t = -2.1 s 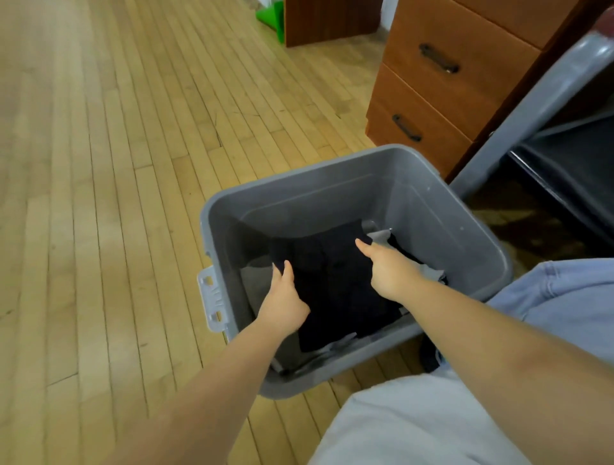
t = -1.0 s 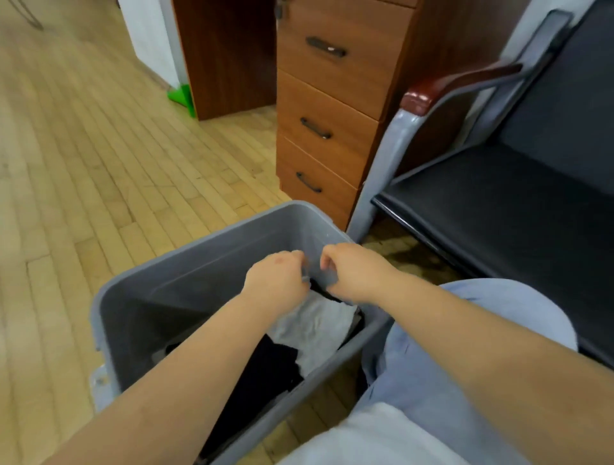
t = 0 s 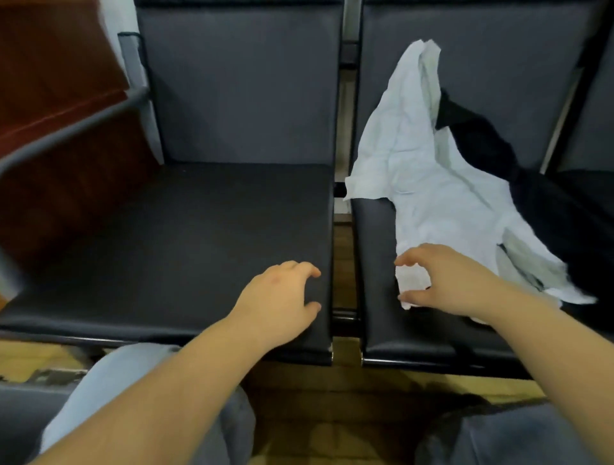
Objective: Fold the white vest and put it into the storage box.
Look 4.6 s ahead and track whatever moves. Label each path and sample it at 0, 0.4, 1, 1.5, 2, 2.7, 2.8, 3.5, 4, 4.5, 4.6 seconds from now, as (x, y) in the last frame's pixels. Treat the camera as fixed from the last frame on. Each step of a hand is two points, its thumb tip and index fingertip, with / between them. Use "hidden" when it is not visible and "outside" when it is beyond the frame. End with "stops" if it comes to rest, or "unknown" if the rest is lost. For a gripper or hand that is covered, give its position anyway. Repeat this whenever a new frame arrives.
white vest: (427, 192) (427, 192) (428, 198) (408, 193) (393, 200) (402, 242) (399, 257) (339, 278) (329, 270) (312, 295) (310, 297)
left hand: (323, 295)/(326, 261) (441, 294)/(423, 263) (405, 271)/(410, 273) (357, 239)/(371, 243) (331, 237)/(340, 231) (397, 280)/(395, 293) (368, 240)/(380, 275) (353, 234)/(374, 243) (335, 209)/(338, 232) (332, 231)/(343, 253) (325, 230)/(336, 264)
right hand: (396, 295)/(390, 260) (468, 300)/(460, 259) (466, 294)/(478, 296) (415, 220)/(416, 252) (364, 218)/(352, 248) (432, 182)/(393, 197) (402, 181)/(374, 208) (393, 195)/(324, 233) (399, 185)/(360, 216) (349, 218)/(313, 238) (332, 239)/(317, 261)

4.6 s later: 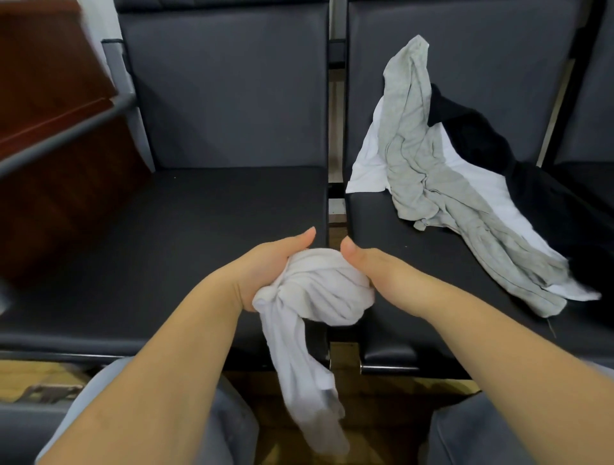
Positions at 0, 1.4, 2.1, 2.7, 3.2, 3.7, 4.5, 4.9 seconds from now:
white vest: (307, 302) (271, 351) (330, 328) (327, 303) (325, 309) (326, 314) (319, 378) (317, 367)
left hand: (319, 235)/(331, 269) (276, 229)/(287, 268) (273, 219)/(301, 232) (303, 225)/(303, 210) (302, 230)/(312, 227) (281, 226)/(290, 230) (288, 253)/(298, 272) (294, 272)/(300, 283)
right hand: (325, 244)/(312, 267) (254, 299)/(270, 279) (302, 279)/(294, 270) (308, 260)/(320, 238) (348, 214)/(333, 235) (358, 208)/(344, 224) (319, 259)/(311, 283) (294, 264)/(277, 261)

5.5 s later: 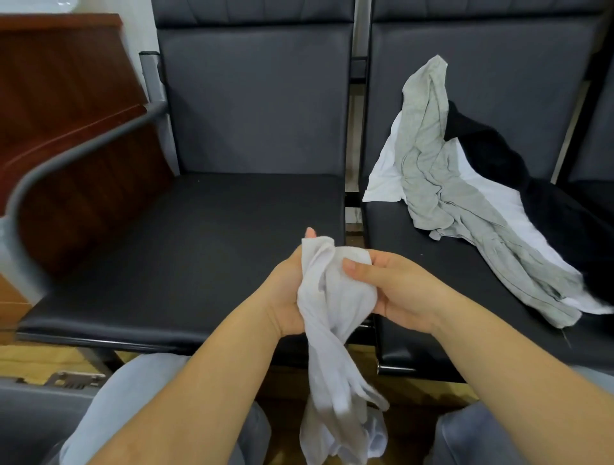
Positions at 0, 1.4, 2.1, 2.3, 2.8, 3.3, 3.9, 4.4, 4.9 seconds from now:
white vest: (334, 345) (264, 389) (320, 347) (315, 337) (314, 341) (317, 355) (308, 391) (316, 373) (333, 373)
left hand: (317, 229)/(355, 266) outside/(77, 89) (304, 237)/(297, 203) (320, 221)/(326, 203) (289, 257)/(281, 265) (262, 252)/(249, 288) (229, 324)/(236, 325) (219, 225)/(249, 216) (235, 296)/(224, 297)
right hand: (344, 264)/(325, 259) outside (308, 153)/(316, 175) (306, 160)/(312, 184) (367, 136)/(364, 166) (395, 147)/(390, 177) (418, 106)/(410, 144) (433, 104)/(426, 146) (420, 121)/(410, 158)

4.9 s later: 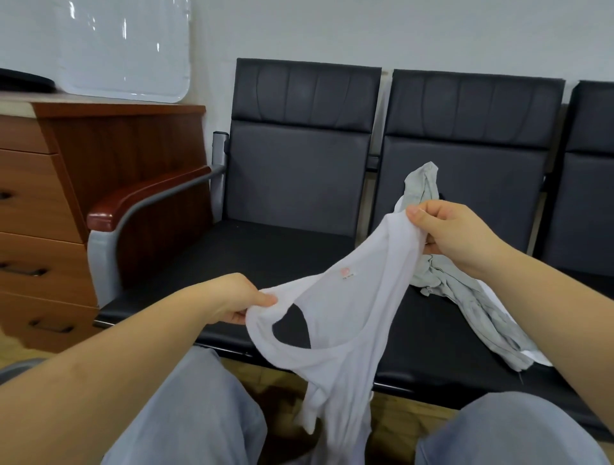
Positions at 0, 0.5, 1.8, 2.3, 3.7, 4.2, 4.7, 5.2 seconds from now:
white vest: (343, 360) (325, 359) (299, 350) (286, 329) (289, 326) (288, 330) (297, 335) (311, 336)
left hand: (279, 302)/(267, 305) (265, 231)/(276, 231) (297, 309)/(272, 274) (283, 275)/(269, 257) (218, 289)/(214, 289) (215, 290)/(206, 294) (203, 292)/(201, 295) (256, 297)/(265, 298)
right hand: (407, 206)/(401, 225) (420, 205)/(411, 226) (312, 298)/(329, 265) (299, 269)/(311, 249) (337, 288)/(340, 280) (344, 294)/(352, 295) (362, 295)/(383, 308) (371, 303)/(385, 323)

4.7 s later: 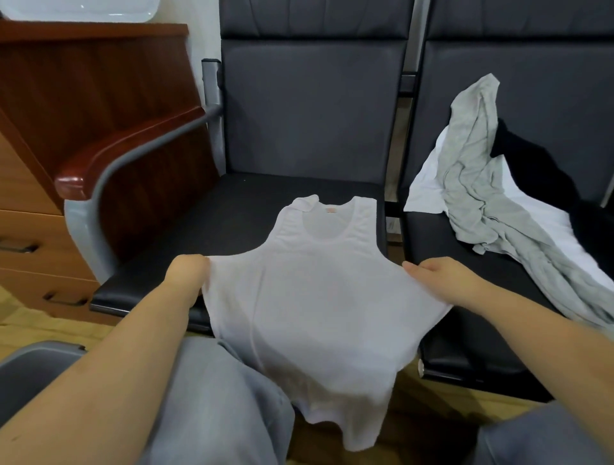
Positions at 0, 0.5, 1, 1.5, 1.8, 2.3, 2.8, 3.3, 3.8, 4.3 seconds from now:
white vest: (324, 312) (341, 315) (359, 314) (370, 328) (368, 338) (365, 333) (371, 332) (354, 331) (356, 363) (359, 382)
left hand: (209, 265)/(208, 267) (271, 270)/(282, 271) (342, 269)/(337, 269) (381, 288)/(387, 294) (376, 265)/(379, 286) (366, 243)/(377, 255) (370, 253)/(360, 282) (301, 240)/(297, 266) (290, 280)/(297, 264) (295, 293)/(301, 282)
right hand: (403, 262)/(433, 278) (418, 273)/(434, 295) (394, 264)/(400, 259) (386, 282)/(386, 277) (354, 290)/(347, 276) (402, 240)/(360, 267) (429, 238)/(419, 246) (384, 264)/(387, 301) (418, 345)/(400, 305) (484, 366)/(480, 361)

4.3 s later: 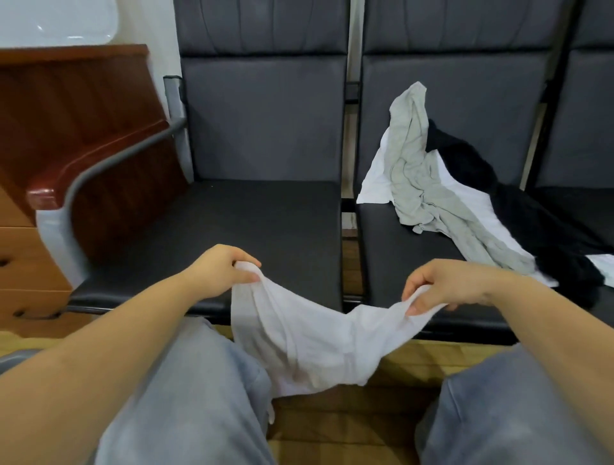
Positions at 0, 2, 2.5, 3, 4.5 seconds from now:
white vest: (312, 340) (251, 219) (246, 203) (248, 228) (228, 244)
right hand: (406, 313)/(403, 310) (353, 107)/(352, 107) (335, 125)/(334, 116) (347, 206)/(337, 202) (129, 269)/(138, 264)

